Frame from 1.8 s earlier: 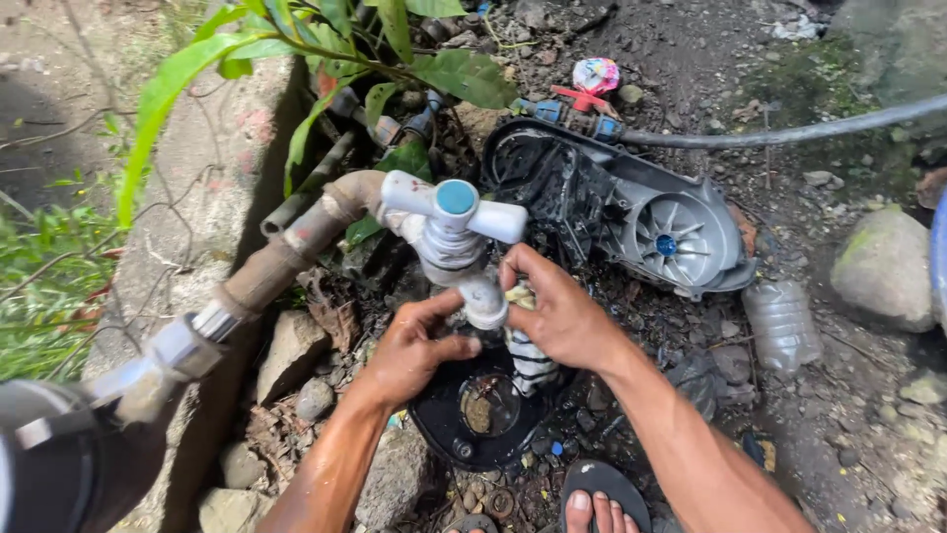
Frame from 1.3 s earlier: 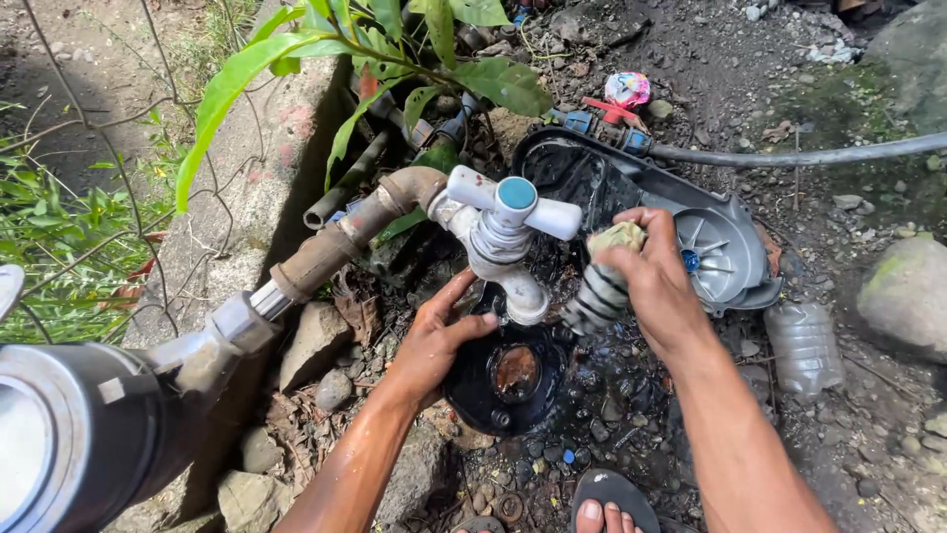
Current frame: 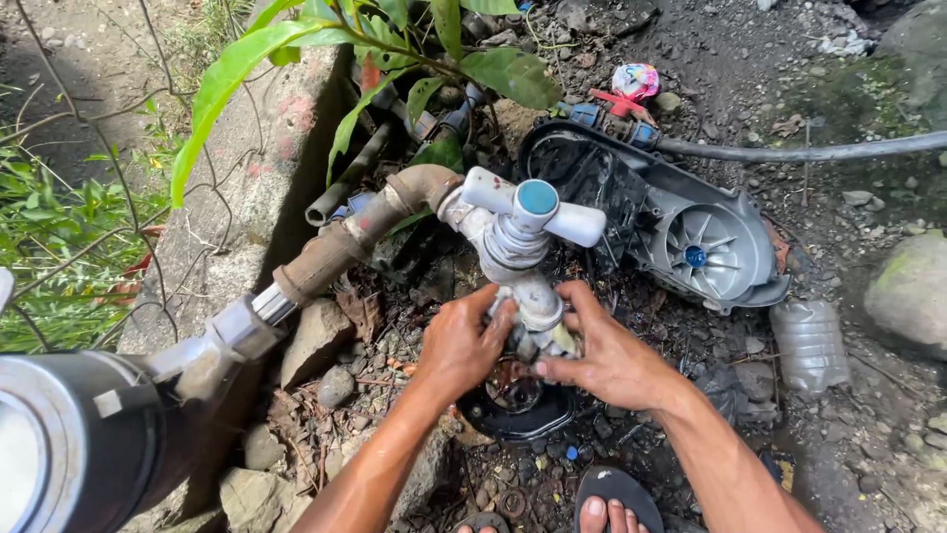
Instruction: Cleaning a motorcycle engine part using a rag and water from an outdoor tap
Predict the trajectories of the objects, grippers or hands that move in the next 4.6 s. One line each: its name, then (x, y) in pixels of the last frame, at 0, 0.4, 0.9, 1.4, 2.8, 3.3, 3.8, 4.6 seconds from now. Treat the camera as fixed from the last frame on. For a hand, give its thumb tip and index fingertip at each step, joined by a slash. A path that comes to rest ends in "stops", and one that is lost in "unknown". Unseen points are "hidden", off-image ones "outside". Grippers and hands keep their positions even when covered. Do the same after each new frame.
black motorcycle engine cover plate: (518, 397) (521, 399) (525, 392) hidden (523, 354) (529, 353) (523, 354) (531, 354)
striped rag: (533, 338) (547, 340) (521, 338) (532, 366) (496, 326) (506, 335) (507, 309) (509, 324)
left hand: (516, 308)/(506, 294) (509, 319)/(503, 318) (494, 305)/(487, 286) (514, 326)/(521, 310) (485, 319)/(487, 307) (501, 299)/(491, 308) (499, 283)/(485, 255) (502, 299)/(491, 274)
right hand: (537, 380)/(538, 313) (553, 373)/(560, 290) (493, 357)/(512, 289) (528, 335)/(556, 251) (507, 395)/(491, 304) (513, 389)/(494, 291) (502, 377)/(510, 303) (520, 369)/(517, 314)

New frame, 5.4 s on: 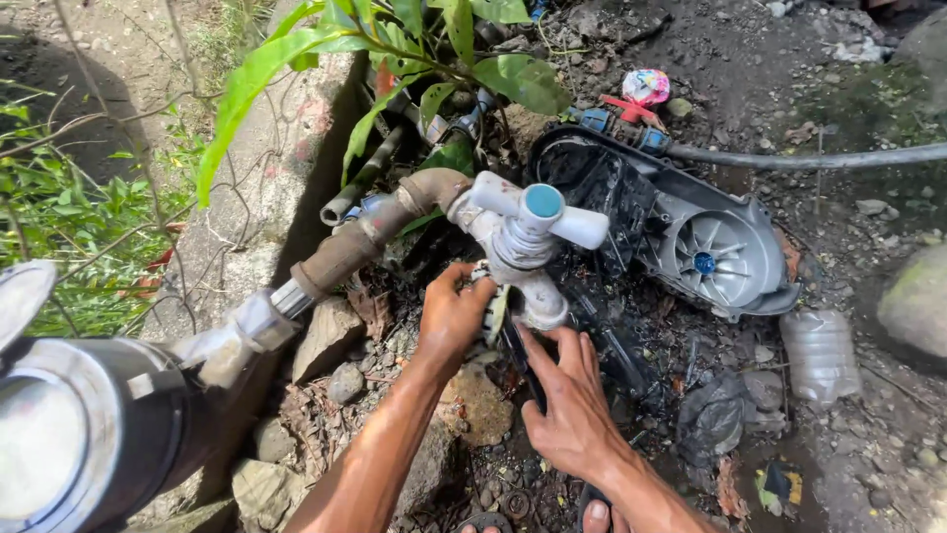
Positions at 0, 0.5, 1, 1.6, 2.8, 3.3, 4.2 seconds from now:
black motorcycle engine cover plate: (530, 363) (553, 340) (583, 330) (587, 322) (614, 361) (558, 325) (441, 251)
striped rag: (493, 308) (485, 356) (491, 321) (499, 307) (513, 321) (550, 315) (553, 335)
left hand: (492, 280)/(481, 270) (472, 308)/(478, 313) (495, 311)/(494, 286) (509, 281)/(517, 281) (538, 319)/(530, 307) (517, 355)/(559, 303) (417, 299)/(414, 259)
right hand: (534, 407)/(518, 317) (527, 393)/(513, 307) (536, 405)/(516, 323) (554, 403)/(526, 322) (536, 407)/(534, 327) (569, 321)/(562, 264) (570, 294)/(565, 283)

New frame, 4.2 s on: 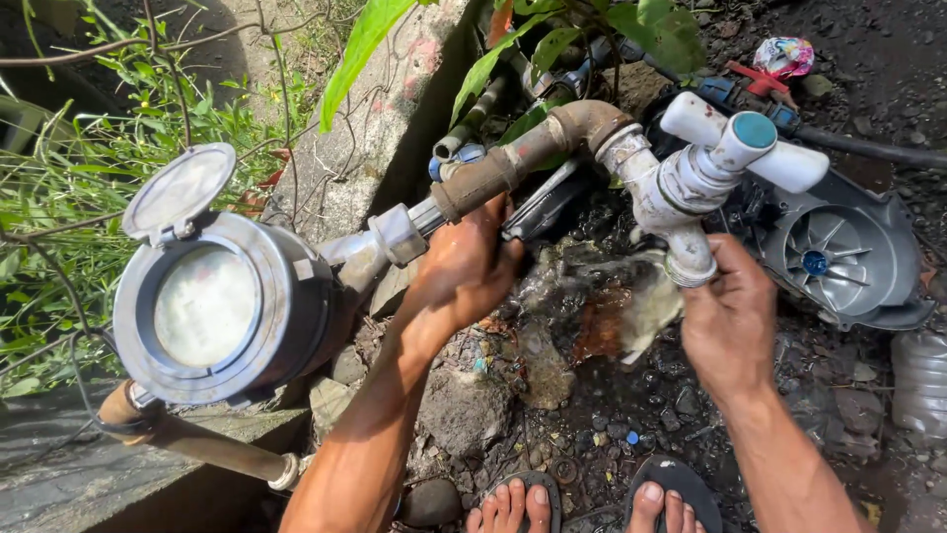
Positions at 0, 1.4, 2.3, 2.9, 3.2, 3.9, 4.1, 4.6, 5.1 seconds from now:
black motorcycle engine cover plate: (545, 204) (473, 243) (560, 237) (562, 251) (574, 238) (579, 232) (570, 240) (582, 231) (582, 219)
striped rag: (648, 308) hidden (561, 266) (591, 272) (608, 262) (608, 294) (609, 307) (616, 310) (593, 309)
left hand: (513, 249)/(513, 209) (473, 282)/(471, 237) (551, 296)/(540, 209) (587, 300)/(555, 231) (604, 285)/(563, 204) (571, 277)/(557, 201) (553, 285)/(600, 228) (603, 289)/(603, 293) (600, 263)/(582, 279)
right hand: (674, 267)/(672, 255) (395, 421)/(406, 426) (622, 268)/(605, 247) (610, 269)/(608, 249) (619, 271)/(612, 244) (646, 255)/(624, 273) (648, 261)/(634, 276) (649, 273)/(636, 285) (613, 297)/(600, 286)

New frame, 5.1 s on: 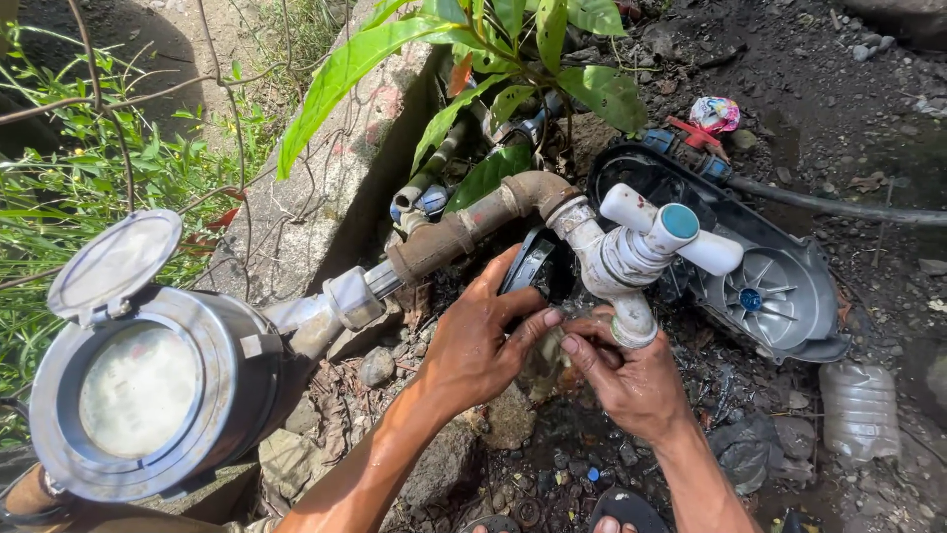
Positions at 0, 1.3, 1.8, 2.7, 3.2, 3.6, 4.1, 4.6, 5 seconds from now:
black motorcycle engine cover plate: (539, 271) (547, 306) (555, 328) (558, 345) (558, 346) (550, 345) (547, 335) (544, 352) (545, 368)
striped rag: (550, 355) (590, 383) (593, 331) (591, 342) (591, 331) (586, 342) (576, 338) (579, 325) (583, 360)
left hand: (555, 315)/(540, 327) (530, 342)/(547, 276) (546, 359)/(573, 284) (546, 382)/(563, 313) (551, 382)/(558, 310) (537, 379)/(564, 310) (528, 374)/(554, 302) (523, 391)/(552, 327) (545, 413)/(545, 337)
right hand: (569, 344)/(557, 333) (610, 342)/(606, 325) (604, 328)/(595, 320) (600, 339)/(591, 326) (590, 336)/(594, 333) (585, 342)/(585, 338) (564, 340)/(571, 338) (583, 328)/(580, 323) (582, 335)/(579, 328)

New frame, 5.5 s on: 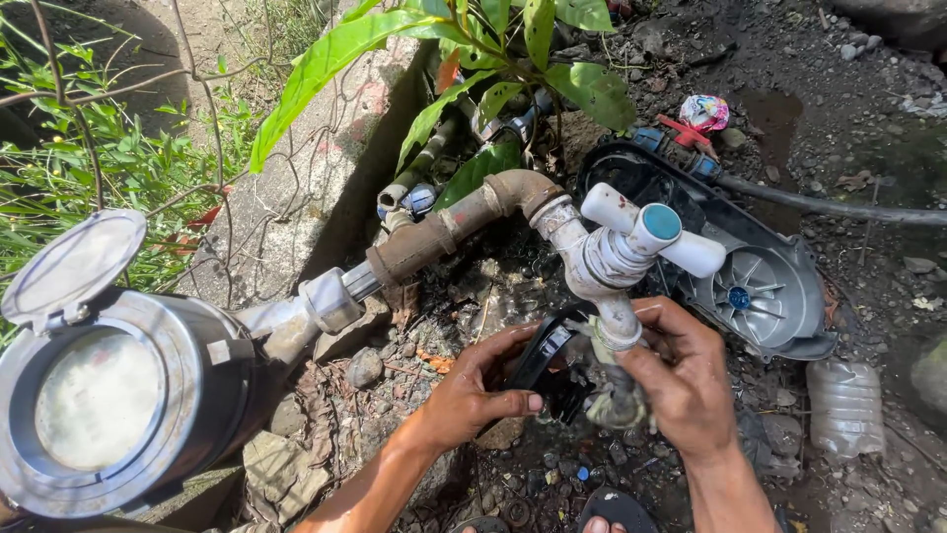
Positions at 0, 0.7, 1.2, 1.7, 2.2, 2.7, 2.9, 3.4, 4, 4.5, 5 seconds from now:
black motorcycle engine cover plate: (547, 367) (545, 370) (539, 362) (537, 346) (540, 349) (533, 336) (529, 334) (540, 340) (538, 338) (534, 335) (543, 358)
striped rag: (611, 385) (587, 346) (565, 331) (552, 320) (573, 339) (563, 351) (566, 362) (583, 377) (574, 376) (566, 377) (595, 386)
left hand: (540, 403)/(546, 329) (558, 391)/(561, 325) (559, 377)/(563, 331) (554, 365)/(543, 299) (562, 376)/(546, 302) (556, 372)/(539, 291) (557, 377)/(537, 289) (564, 377)/(542, 289) (559, 370)/(541, 282) (544, 370)/(538, 289) (527, 395)/(541, 315)
right hand: (619, 350)/(612, 326) (584, 339)/(582, 341) (575, 333)/(568, 338) (567, 332)/(556, 323) (576, 325)/(567, 321) (558, 340)/(554, 339) (555, 340)/(552, 335) (573, 323)/(568, 320) (568, 324)/(564, 317) (557, 335)/(553, 329) (570, 326)/(567, 307)

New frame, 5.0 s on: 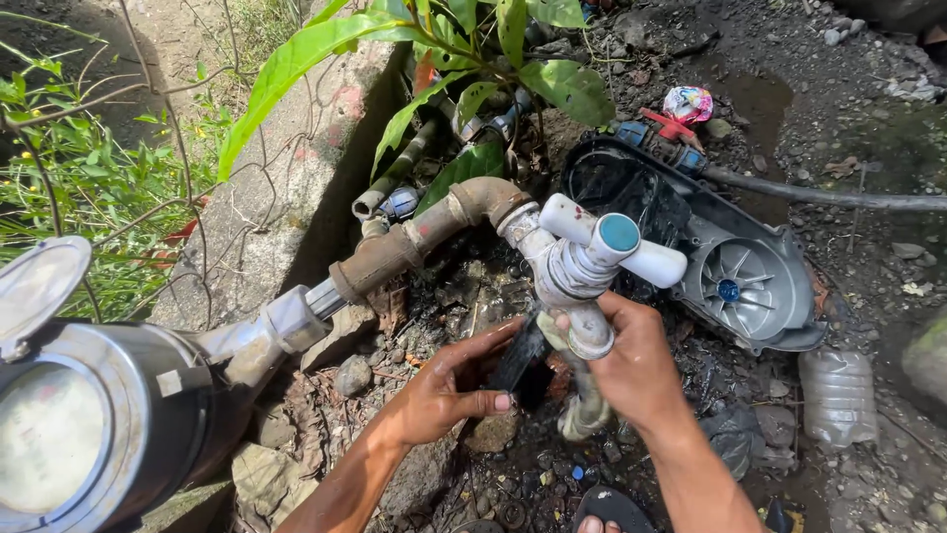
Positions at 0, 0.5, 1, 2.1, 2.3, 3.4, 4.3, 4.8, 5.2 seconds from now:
black motorcycle engine cover plate: (525, 363) (532, 367) (545, 374) (535, 348) (536, 356) (532, 374) (538, 349) (550, 387) (548, 379)
striped rag: (580, 388) (616, 417) (610, 403) (562, 317) (565, 340) (543, 355) (614, 382) (561, 357) (542, 336)
left hand: (510, 402)/(523, 318) (510, 415)/(534, 336) (507, 405)/(537, 332) (520, 385)/(540, 307) (532, 380)/(549, 311) (530, 416)/(544, 338) (517, 421)/(536, 335) (541, 425)/(561, 352) (539, 413)/(562, 326)
right hand: (553, 329)/(550, 309) (601, 332)/(597, 327) (596, 330)/(598, 325) (592, 336)/(569, 290) (591, 329)/(571, 289) (563, 360)/(556, 353) (612, 342)/(607, 333) (562, 357)/(552, 342) (561, 348)/(553, 333)

